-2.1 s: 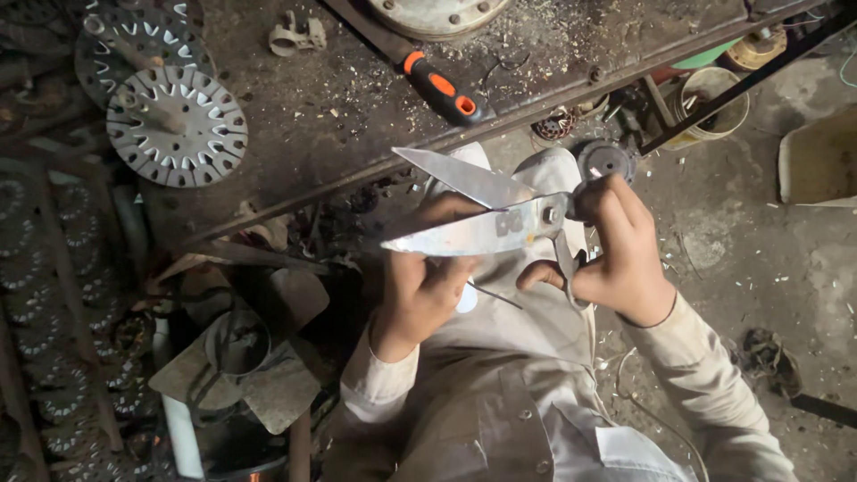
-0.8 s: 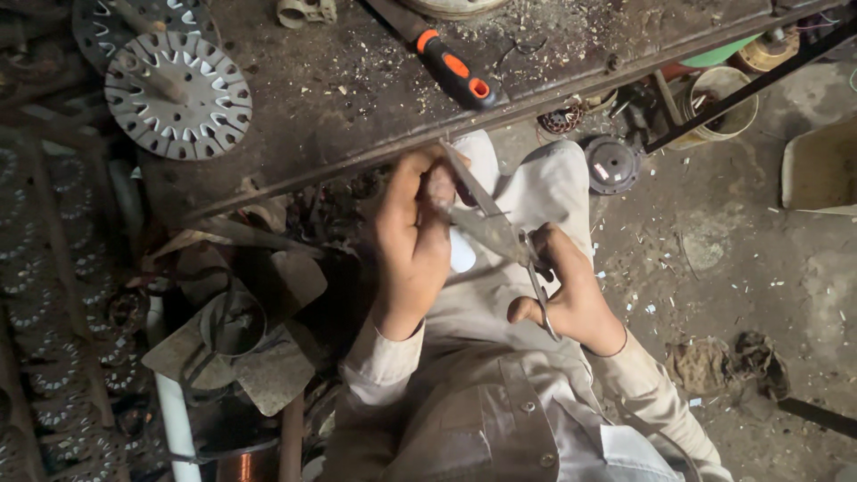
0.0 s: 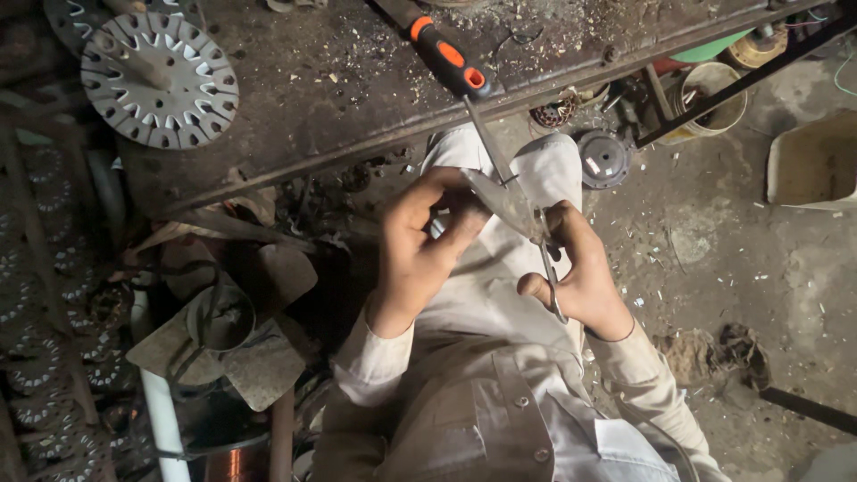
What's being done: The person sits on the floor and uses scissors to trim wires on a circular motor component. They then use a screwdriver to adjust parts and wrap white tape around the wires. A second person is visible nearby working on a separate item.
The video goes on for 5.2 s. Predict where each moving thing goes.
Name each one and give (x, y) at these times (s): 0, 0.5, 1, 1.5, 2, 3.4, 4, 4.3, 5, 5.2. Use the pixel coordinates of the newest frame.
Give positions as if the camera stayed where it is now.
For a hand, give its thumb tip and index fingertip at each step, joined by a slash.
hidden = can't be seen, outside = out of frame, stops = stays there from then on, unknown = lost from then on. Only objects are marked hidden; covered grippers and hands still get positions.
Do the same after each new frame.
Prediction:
large metal scissors: (532, 222) (533, 219) (542, 221) (524, 233) (536, 235) (508, 267) stops
left hand: (482, 208)/(480, 187) (483, 212)/(478, 202) (494, 216)/(489, 209) (466, 223)/(482, 193) (499, 242)/(498, 228) (497, 204)/(497, 196) (511, 220)/(507, 198) (509, 212)/(505, 196) (524, 212)/(524, 196) (513, 205)/(511, 191)
right hand: (518, 290)/(545, 236) (515, 291)/(551, 227) (503, 264)/(562, 240) (504, 315)/(539, 229) (539, 255)/(562, 240) (523, 267)/(524, 237) (539, 213)/(547, 201) (552, 205)/(565, 199) (542, 222)/(545, 210) (534, 262)/(543, 232)

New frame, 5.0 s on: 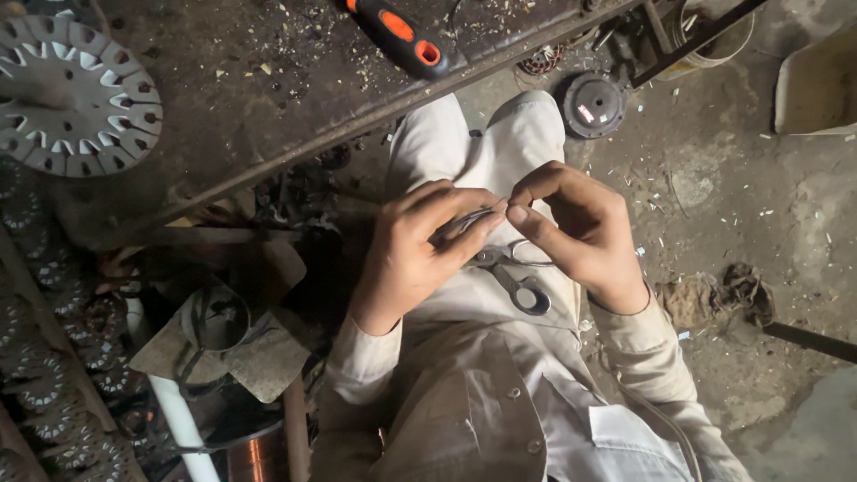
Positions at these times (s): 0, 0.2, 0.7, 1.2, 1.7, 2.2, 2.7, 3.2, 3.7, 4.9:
large metal scissors: (495, 260) (495, 260) (482, 255) (468, 236) (447, 207) (466, 217) (448, 204) (516, 220) (483, 257) (483, 257)
white cylindrical capacitor with black wires: hidden hidden hidden (334, 228) (349, 232) (356, 230) (367, 242) (350, 237) (404, 221) outside
left hand: (493, 215)/(491, 198) (480, 207)/(477, 191) (427, 187)/(422, 179) (305, 172)/(303, 165) (338, 182)/(330, 186) (347, 173)/(338, 157) (361, 189)/(353, 182) (321, 175)/(321, 163) (411, 168)/(411, 152) outside
right hand: (517, 219)/(519, 204) (517, 252)/(524, 219) (521, 285)/(520, 267) (464, 292)/(478, 226) (433, 266)/(480, 228) (454, 281)/(482, 233) (435, 280)/(476, 216) (503, 259)/(530, 236) (494, 254)/(481, 215) outside

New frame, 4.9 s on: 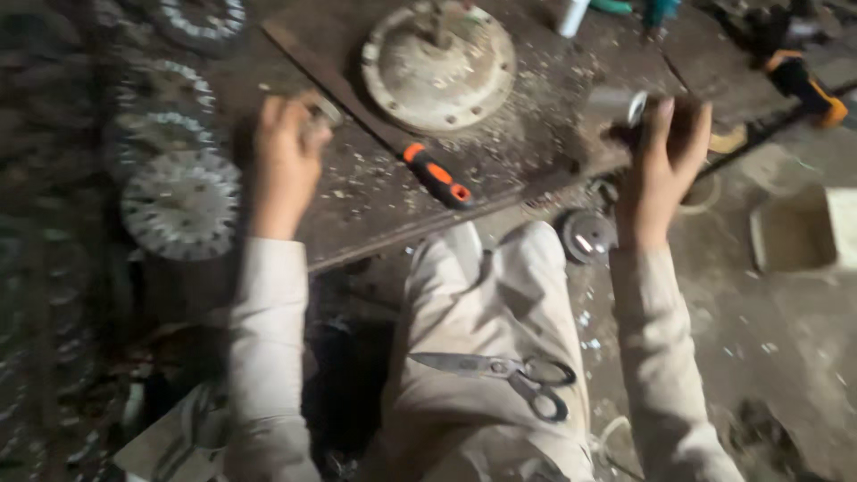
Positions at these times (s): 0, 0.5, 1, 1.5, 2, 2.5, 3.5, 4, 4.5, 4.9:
white cylindrical capacitor with black wires: (619, 107) (571, 91) (551, 85) stops
grey plastic clamp bracket: (316, 118) (360, 65) (412, 2) (416, 18) (421, 33) (427, 26) (447, 27) (497, 30) (509, 47) (465, 56)
left hand: (324, 128)/(317, 96) (341, 35)/(327, 22) (410, 33)/(389, 2) (428, 47)/(408, 11) (438, 52)/(412, 34) (443, 42)/(429, 23) (466, 67)/(453, 22) (473, 83)/(478, 43) (456, 54)/outside (444, 21)/outside
right hand: (663, 106)/(658, 105) (599, 114)/(601, 98) (645, 109)/(630, 79) (747, 61)/(778, 43) (790, 45)/(838, 16) (781, 75)/(827, 63) (498, 101)/(506, 95) (504, 73)/(514, 62) (525, 73)/(529, 34) (491, 86)/(490, 40)

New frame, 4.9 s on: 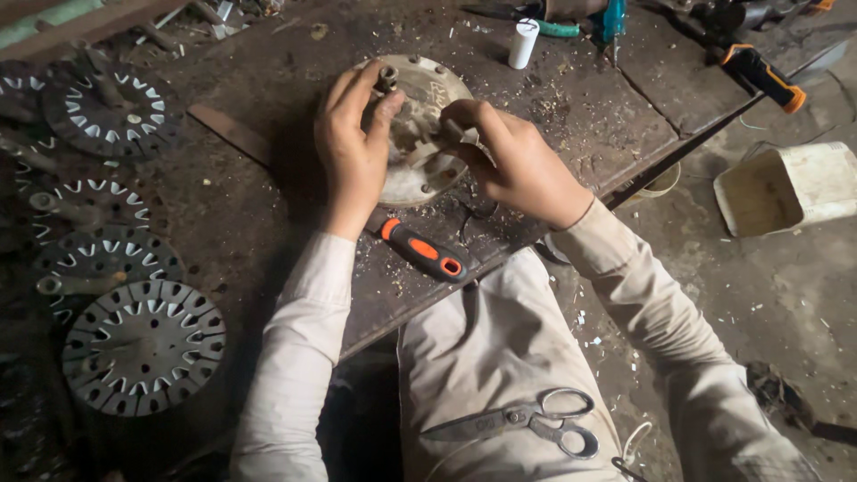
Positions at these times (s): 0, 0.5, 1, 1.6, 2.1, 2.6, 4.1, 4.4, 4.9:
grey plastic clamp bracket: (435, 141) (405, 130) (388, 114) (395, 111) (404, 113) (395, 109) (388, 103) stops
left hand: (398, 92)/(380, 65) (382, 95)/(384, 70) (404, 135)/(382, 68) (404, 121)/(381, 78) (406, 130)/(393, 81) (408, 118)/(380, 70) (401, 117)/(379, 76) (392, 114)/(379, 79) (398, 114)/(382, 90)
right hand: (461, 151)/(453, 110) (436, 140)/(436, 106) (416, 118)/(422, 74) (425, 112)/(427, 77) (427, 123)/(436, 77) (424, 120)/(427, 60) (417, 113)/(426, 76) (411, 108)/(425, 72) (413, 115)/(418, 96)

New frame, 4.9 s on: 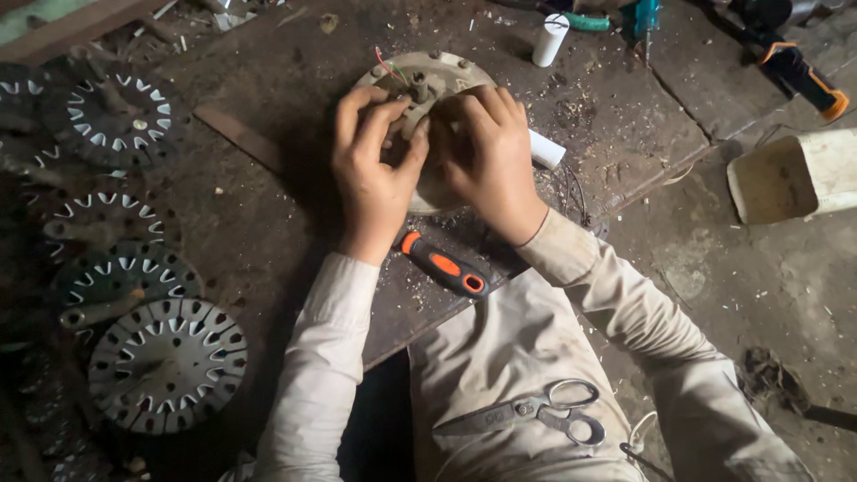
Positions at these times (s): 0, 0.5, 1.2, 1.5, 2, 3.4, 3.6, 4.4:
grey plastic clamp bracket: (415, 115) (420, 96) (381, 131) (379, 123) (384, 124) (408, 114) stops
teal-handled screwdriver: (645, 16) (645, 16) (645, 16) (645, 16) (645, 16) hidden hidden (672, 96)
left hand: (422, 128)/(405, 103) (417, 138)/(403, 103) (385, 153)/(381, 133) (387, 151)/(377, 132) (395, 149)/(383, 128) (425, 124)/(397, 92) stops
right hand: (439, 131)/(445, 112) (437, 146)/(449, 110) (403, 147)/(419, 103) (403, 144)/(415, 100) (414, 144)/(421, 104) unknown

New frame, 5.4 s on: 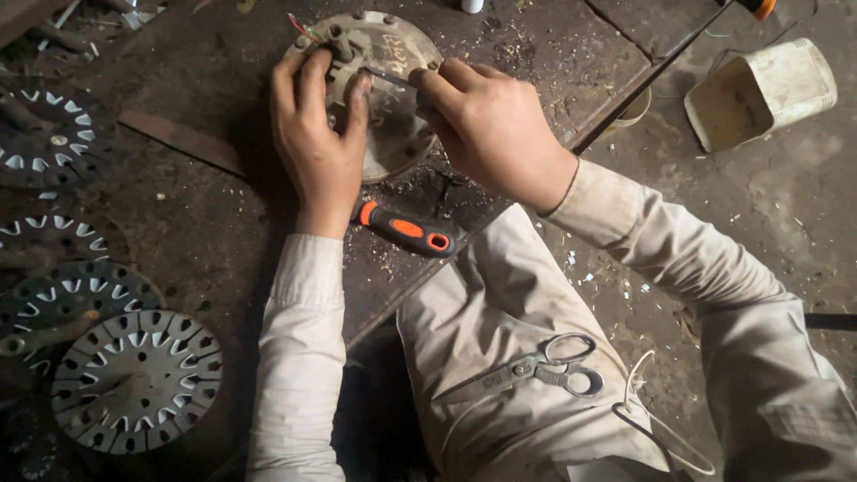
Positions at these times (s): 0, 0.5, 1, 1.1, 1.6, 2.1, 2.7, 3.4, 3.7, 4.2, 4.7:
teal-handled screwdriver: (418, 90) (419, 90) (435, 97) (433, 103) (432, 100) (435, 100) (434, 99) (440, 106) (437, 101) (447, 103) (452, 107)
left hand: (364, 81)/(328, 53) (361, 81)/(327, 54) (364, 83)/(328, 55) (365, 84)/(329, 57) (363, 82)/(328, 55) (364, 84)/(329, 55) (361, 85)/(328, 55) (363, 85)/(327, 56) (362, 87)/(329, 54) (364, 86)/(331, 57) (353, 98)/(325, 72)
right hand: (434, 126)/(425, 84) (424, 122)/(411, 81) (419, 120)/(429, 78) (430, 114)/(433, 94) (426, 109)/(442, 108) (432, 119)/(444, 94) (444, 113)/(454, 87) (465, 125)/(481, 89) (463, 99)/(484, 96) (480, 105)/(501, 86) (475, 117)/(497, 85)

